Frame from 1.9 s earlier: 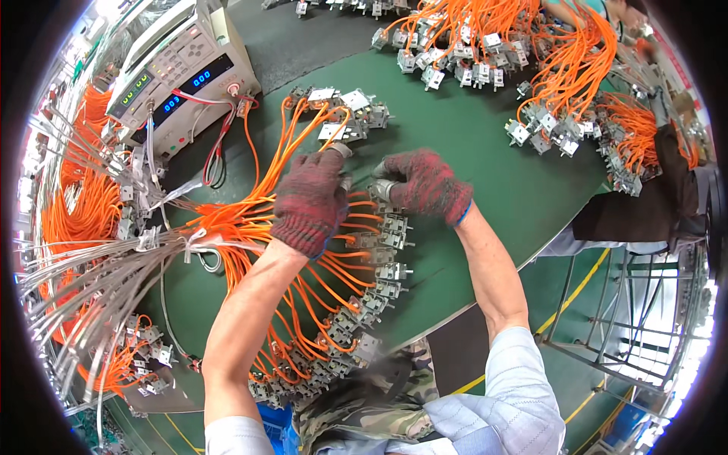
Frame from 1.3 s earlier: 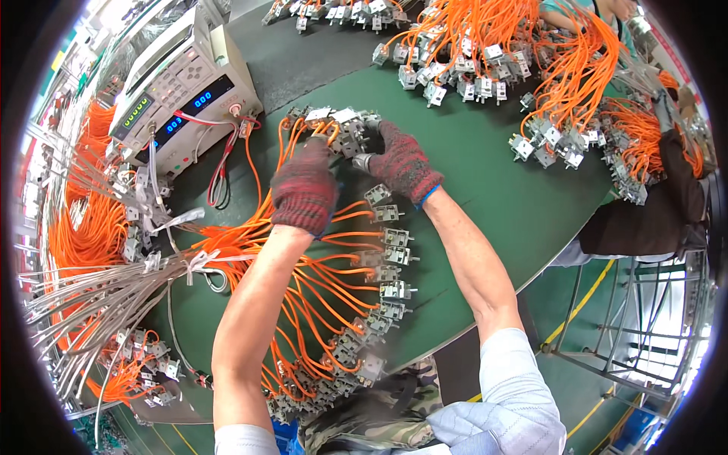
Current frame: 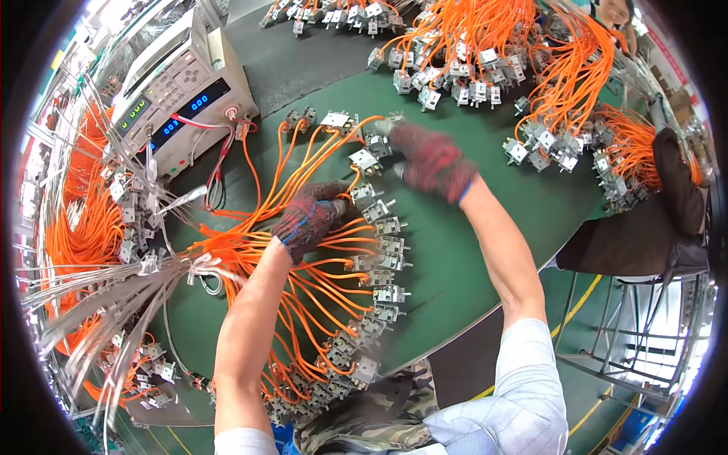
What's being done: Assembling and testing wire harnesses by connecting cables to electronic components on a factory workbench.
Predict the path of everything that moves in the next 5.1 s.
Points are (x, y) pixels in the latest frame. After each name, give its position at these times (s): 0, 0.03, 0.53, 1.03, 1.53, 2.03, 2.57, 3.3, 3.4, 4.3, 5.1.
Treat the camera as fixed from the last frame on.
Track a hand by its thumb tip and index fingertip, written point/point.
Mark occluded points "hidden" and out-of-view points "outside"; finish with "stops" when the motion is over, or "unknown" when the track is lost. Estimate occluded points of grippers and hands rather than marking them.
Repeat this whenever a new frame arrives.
bundle of orange cables with metal components: (290, 271) (291, 270) (294, 271) (294, 268) (295, 276) (284, 272) (270, 263) (293, 261) (293, 268) (296, 269) (305, 251)
left hand: (347, 204)/(350, 194) (348, 205)/(352, 194) (335, 179)/(325, 153) (332, 142)/(324, 138) (330, 171)/(337, 172) (334, 171)/(335, 172) (343, 183)/(333, 179) (259, 156)/(251, 146) (259, 145)/(256, 132) (316, 171)/(319, 164) (298, 297)/(295, 276)
right hand: (395, 163)/(374, 130) (395, 166)/(373, 136) (384, 190)/(370, 178) (393, 150)/(391, 131) (398, 191)/(388, 180) (319, 133)/(291, 101) (339, 168)/(331, 151) (347, 170)/(339, 149) (328, 169)/(325, 155) (317, 155)/(319, 146) (353, 146)/(361, 135)

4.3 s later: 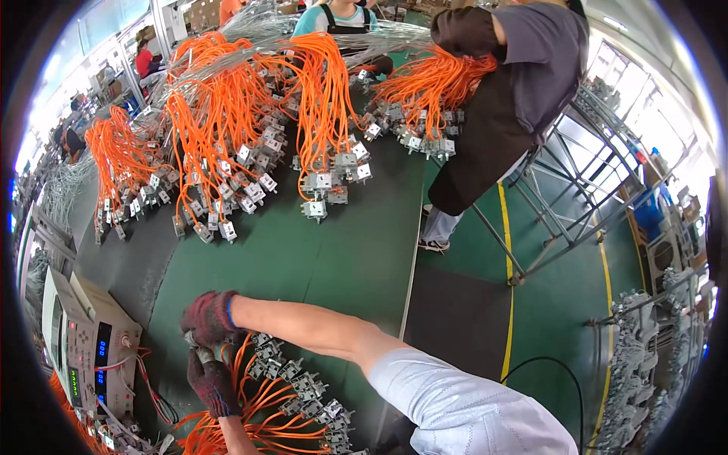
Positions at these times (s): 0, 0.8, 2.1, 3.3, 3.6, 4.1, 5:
bundle of orange cables with metal components: (256, 421) (259, 395) (250, 454) stops
test probe with gray cable: outside outside hidden outside (480, 449) (449, 428) (422, 437)
left hand: (201, 350)/(201, 342) (263, 441)/(247, 430) unknown
right hand: (193, 337)/(190, 328) (210, 309)/(209, 295) outside outside/(428, 448) (479, 408)/(447, 411) (442, 393)/(428, 393) outside

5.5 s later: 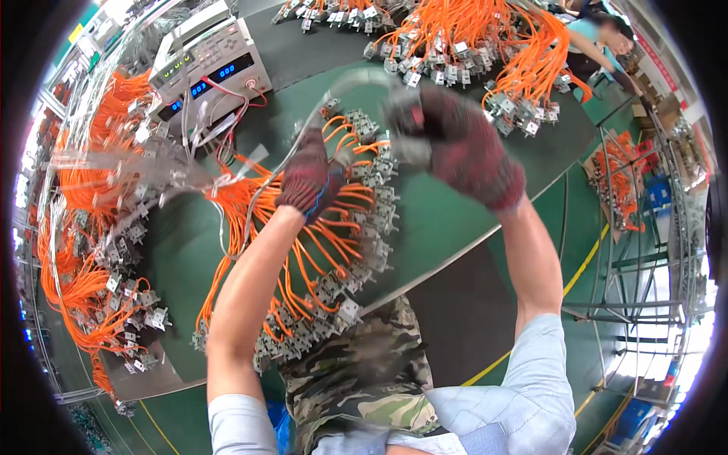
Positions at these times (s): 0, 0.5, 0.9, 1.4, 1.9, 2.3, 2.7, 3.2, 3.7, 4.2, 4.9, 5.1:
bundle of orange cables with metal components: (279, 216) (295, 226) (299, 224) (302, 223) (302, 220) (302, 220) (302, 220) (303, 220) (303, 217) (303, 218) stops
test probe with gray cable: (404, 119) (367, 89) (352, 82) (353, 96) (351, 100) (360, 98) (357, 102) (361, 107) (362, 106) (371, 110) (395, 122) (390, 122)
left hand: (345, 153)/(317, 125) (340, 132)/(338, 130) (343, 135)/(341, 135) (345, 137)/(342, 133) (346, 136)/(344, 131) (346, 136)/(346, 135) (346, 136)/(345, 132) (345, 137)/(343, 130) (349, 138)/(346, 127) (353, 144)/(347, 126) (355, 148)/(346, 120) (349, 146)/(334, 121)
right hand: (391, 153)/(394, 123) (362, 84)/(364, 75) (345, 76)/(347, 69) (343, 92)/(344, 88) (342, 99)/(340, 92) (360, 101)/(356, 88) (358, 110)/(352, 95) (361, 119)/(356, 103) (360, 117)/(355, 103) (367, 121)/(362, 106) (389, 115)/(391, 111) (383, 119)/(387, 115)

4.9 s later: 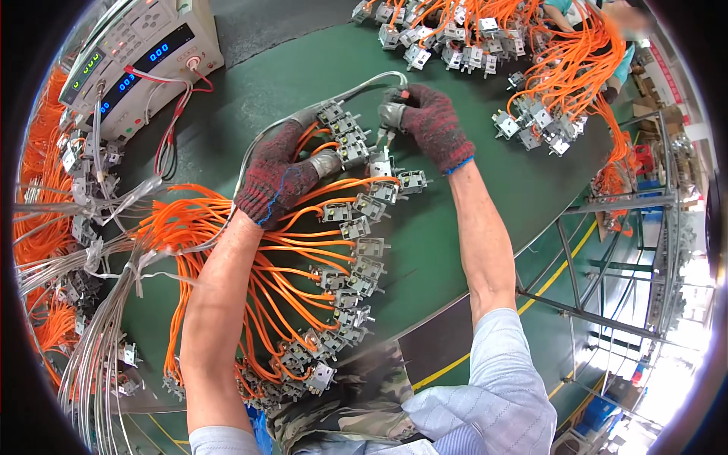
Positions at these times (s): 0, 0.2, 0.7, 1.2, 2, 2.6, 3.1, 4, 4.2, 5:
test probe with gray cable: (392, 116) (385, 113) (380, 112) (380, 110) (420, 110) (418, 133) (415, 86) (291, 30) (300, 52) outside
left hand: (333, 158)/(323, 113) (326, 153)/(306, 112) (317, 143)/(293, 106) (315, 136)/(286, 98) (317, 137)/(289, 99) (316, 136)/(294, 100) (327, 147)/(319, 113) (305, 163)/(310, 143) (307, 159)/(313, 141) (317, 150)/(321, 127)
right hand: (386, 107)/(388, 98) (376, 110)/(382, 101) (371, 107)/(383, 97) (373, 108)/(373, 102) (418, 98)/(415, 86) (408, 127)/(406, 113) (404, 80)/(407, 70) (286, 47)/(293, 35) (289, 51)/(297, 45) outside

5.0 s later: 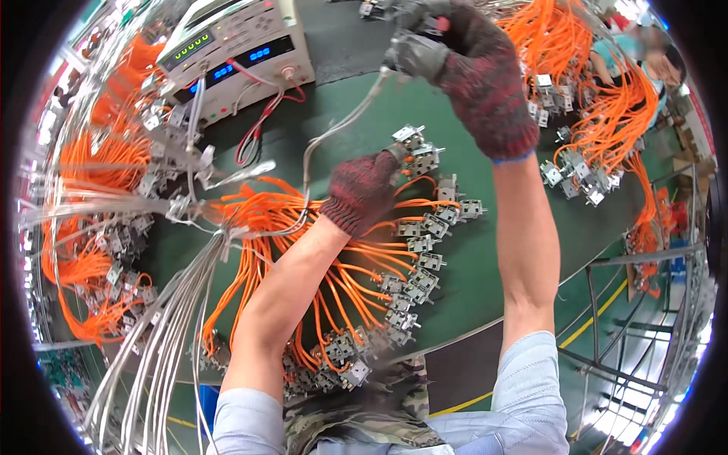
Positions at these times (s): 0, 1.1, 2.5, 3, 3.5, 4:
test probe with gray cable: (415, 40) (474, 176) (474, 179) (474, 178) (471, 189) (472, 195)
left hand: (394, 173)/(402, 154) (394, 215)/(395, 192) (395, 218)/(397, 206) (395, 219)/(395, 211) stops
right hand: (403, 48)/(411, 30) (462, 177)/(466, 163) (462, 175)/(467, 163) (455, 179)/(463, 163) (459, 190)/(467, 174) (462, 193)/(465, 182)

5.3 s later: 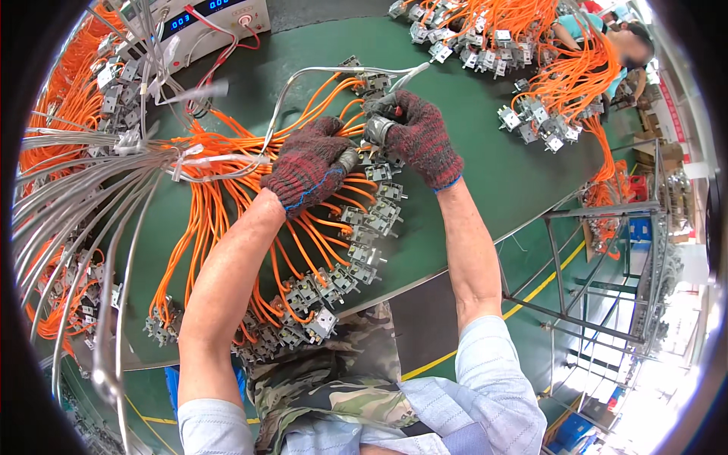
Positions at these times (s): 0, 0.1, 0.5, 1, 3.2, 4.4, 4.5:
bundle of orange cables with metal components: (271, 205) (270, 204) (272, 203) (269, 200) (267, 200) (261, 199) (258, 196)
test probe with gray cable: (384, 119) (390, 120) (390, 133) (424, 150) (415, 189) (397, 180) (406, 178)
left hand: (351, 157)/(347, 150) (352, 155)/(348, 148) (351, 154)/(348, 147) (350, 152)/(348, 146) (351, 146)/(349, 135) (313, 193)/(319, 181) (315, 192)/(316, 180)
right hand: (372, 125)/(374, 111) (381, 123)/(381, 109) (379, 139)/(380, 123) (408, 150)/(410, 134) (398, 190)/(407, 180) (389, 189)/(388, 171) (394, 188)/(397, 170)

